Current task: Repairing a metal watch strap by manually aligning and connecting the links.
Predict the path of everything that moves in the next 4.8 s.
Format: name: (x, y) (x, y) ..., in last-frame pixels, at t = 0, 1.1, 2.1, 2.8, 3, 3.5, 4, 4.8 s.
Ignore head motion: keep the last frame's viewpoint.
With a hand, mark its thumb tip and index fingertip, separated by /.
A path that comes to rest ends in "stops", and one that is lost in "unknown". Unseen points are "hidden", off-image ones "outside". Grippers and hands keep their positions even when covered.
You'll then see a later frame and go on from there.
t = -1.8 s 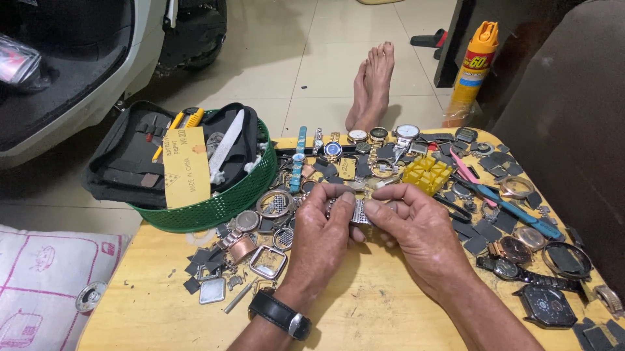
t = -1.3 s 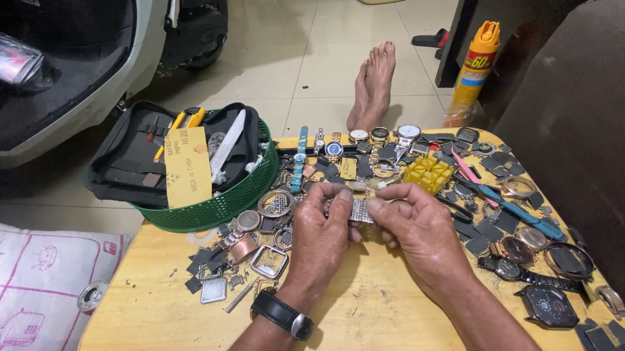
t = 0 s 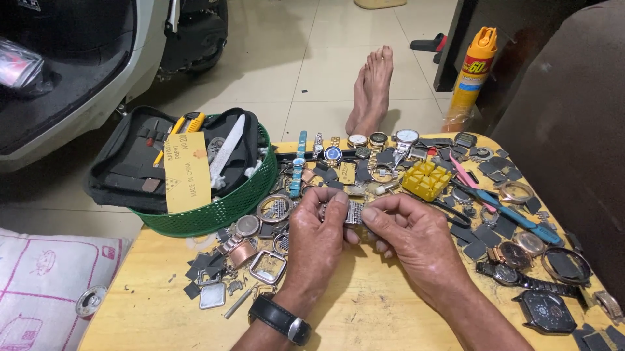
silver metal link watch strap: (354, 214) (368, 212) (362, 213) (365, 215) (363, 209) (363, 210) (363, 209) (359, 216)
left hand: (346, 201)/(346, 197) (358, 210)/(358, 203) (357, 212)/(357, 201) (356, 209)/(357, 202) (354, 209)/(355, 201) (352, 207)/(354, 200) (355, 209)/(354, 199) (351, 205)/(353, 198)
right hand: (368, 215)/(367, 213) (384, 203)/(385, 191) (371, 213)/(378, 192) (378, 206)/(379, 195) (365, 220)/(373, 194) (379, 215)/(384, 192) (372, 218)/(379, 191) (370, 215)/(368, 209)

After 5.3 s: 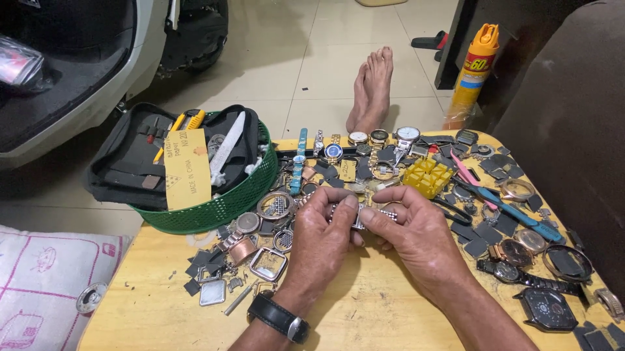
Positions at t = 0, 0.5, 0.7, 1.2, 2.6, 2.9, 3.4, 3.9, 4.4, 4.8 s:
silver metal link watch strap: (359, 215) (368, 223) (359, 215) (366, 223) (360, 212) (361, 213) (362, 214) (360, 209) (372, 220) (367, 227)
right hand: (370, 216)/(375, 196) (376, 208)/(376, 202) (369, 222)/(371, 199) (373, 207)/(373, 202) (376, 210)/(381, 195) (378, 212)/(383, 194) (377, 210)/(381, 195) (369, 221)/(374, 190) (382, 201)/(378, 198) (373, 212)/(378, 209)

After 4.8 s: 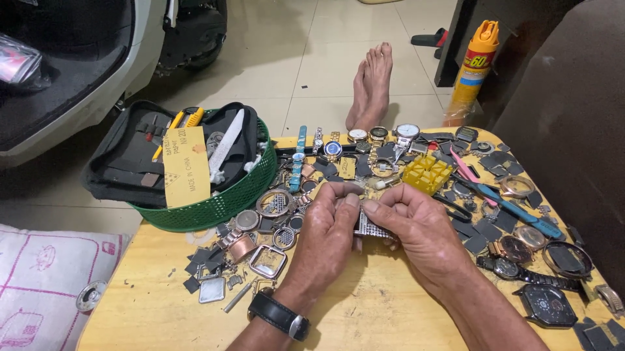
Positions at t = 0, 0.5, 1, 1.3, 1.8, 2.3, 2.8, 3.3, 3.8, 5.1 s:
silver metal link watch strap: (366, 224) (362, 220) (358, 217) (363, 218) (357, 213) (365, 209) (367, 219) (360, 214) (365, 216) (362, 206)
left hand: (354, 200)/(361, 192) (351, 199)/(355, 192) (348, 200)/(351, 196) (354, 201)/(356, 198) (347, 198)/(348, 197) (360, 209)/(354, 188) (359, 206)/(362, 196) (352, 204)/(352, 196) (356, 205)/(357, 197) (354, 202)/(349, 198)
right hand: (372, 209)/(377, 207) (373, 214)/(372, 196) (372, 215)/(374, 194) (375, 205)/(376, 197) (371, 218)/(373, 196) (378, 205)/(380, 192) (377, 205)/(376, 200) (375, 219)/(374, 196) (379, 204)/(378, 199) (371, 217)/(374, 191)

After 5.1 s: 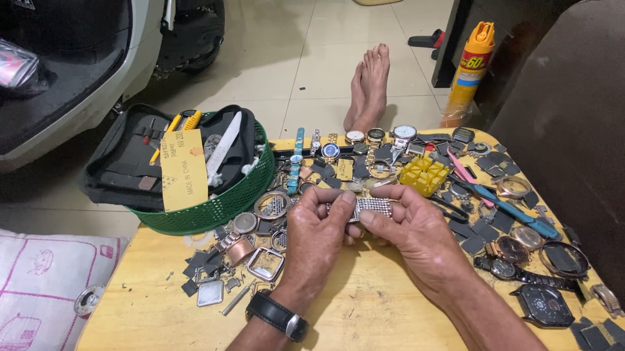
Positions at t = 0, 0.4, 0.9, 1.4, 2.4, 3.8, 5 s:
silver metal link watch strap: (360, 207) (362, 211) (369, 216) (360, 216) (362, 221) (364, 210) (357, 209)
left hand: (352, 203)/(348, 199) (358, 205)/(353, 204) (361, 206)/(358, 207) (352, 202)/(352, 199) stops
right hand: (370, 218)/(372, 192) (369, 213)/(376, 192) (381, 202)/(381, 199) (375, 210)/(378, 196) (372, 210)/(372, 206) (374, 207)/(380, 188) (369, 208)/(374, 202)

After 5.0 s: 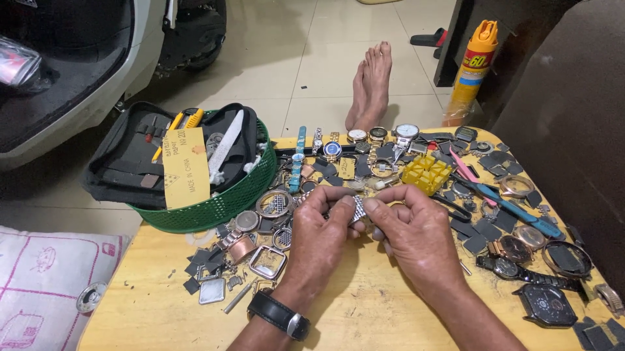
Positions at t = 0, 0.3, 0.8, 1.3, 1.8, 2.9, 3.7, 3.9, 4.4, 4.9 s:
silver metal link watch strap: (357, 208) (359, 206) (361, 202) (366, 197) (364, 203) (364, 217) stops
left hand: (352, 204)/(355, 194) (355, 205)/(355, 191) (355, 203)/(359, 189) (363, 214)/(362, 189) (352, 203)/(340, 181) (356, 203)/(358, 192) (353, 203)/(358, 197) stops
right hand: (370, 207)/(375, 201) (373, 207)/(371, 203) (374, 205)/(380, 189) (381, 206)/(394, 181) (389, 203)/(384, 186) (375, 210)/(375, 198) (377, 207)/(378, 200) (375, 216)/(375, 198) (375, 211)/(375, 202) (380, 208)/(379, 194)

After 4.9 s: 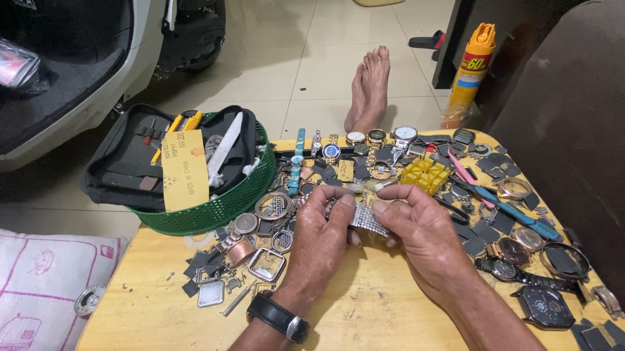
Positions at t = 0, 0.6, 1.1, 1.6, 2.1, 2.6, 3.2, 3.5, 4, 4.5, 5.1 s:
right hand: (380, 209)/(379, 196) (376, 212)/(375, 203) (378, 208)/(380, 196) (376, 209)/(376, 201) (375, 214)/(372, 205) (377, 213)/(375, 206) (376, 209)/(374, 204) (379, 210)/(379, 200) (374, 221)/(374, 202) (380, 210)/(379, 199) (374, 213)/(374, 204)

